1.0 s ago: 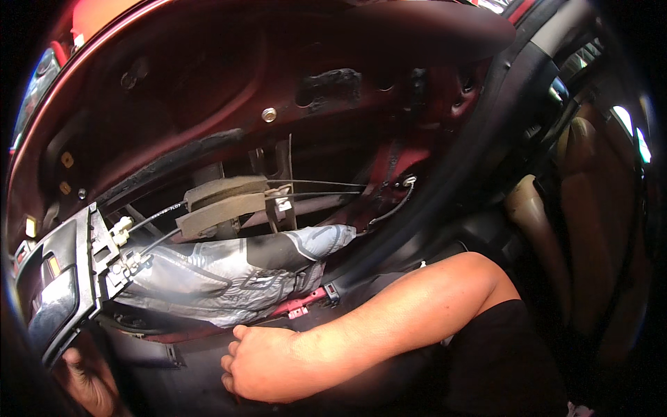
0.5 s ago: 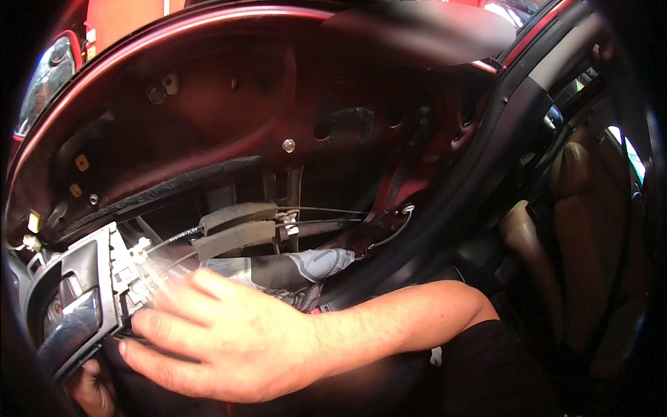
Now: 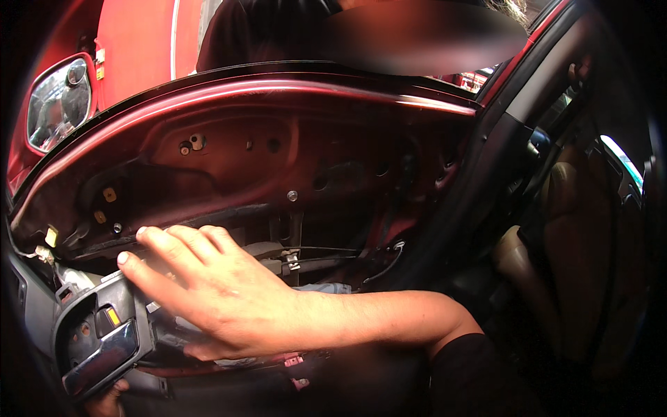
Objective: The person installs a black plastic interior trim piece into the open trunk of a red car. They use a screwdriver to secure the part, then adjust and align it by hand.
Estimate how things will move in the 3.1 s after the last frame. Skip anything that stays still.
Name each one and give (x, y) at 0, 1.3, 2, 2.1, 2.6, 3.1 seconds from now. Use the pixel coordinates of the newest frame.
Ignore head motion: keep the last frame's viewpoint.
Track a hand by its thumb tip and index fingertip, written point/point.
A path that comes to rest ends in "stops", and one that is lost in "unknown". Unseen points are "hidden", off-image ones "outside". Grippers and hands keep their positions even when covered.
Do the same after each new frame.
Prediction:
black interior door handle assembly with chrome lever: (105, 332) (106, 312) (112, 322) (112, 322) (114, 326) (120, 317)
left hand: (108, 366)/(93, 340) (92, 348)/(78, 323) (108, 346)/(96, 353) (108, 346)/(95, 354) (110, 343)/(94, 356) (123, 340)/(104, 336)
right hand: (200, 345)/(129, 257) (155, 319)/(122, 260) (138, 318)/(108, 279) (136, 318)/(107, 284) (139, 322)/(106, 287) (162, 323)/(107, 277)

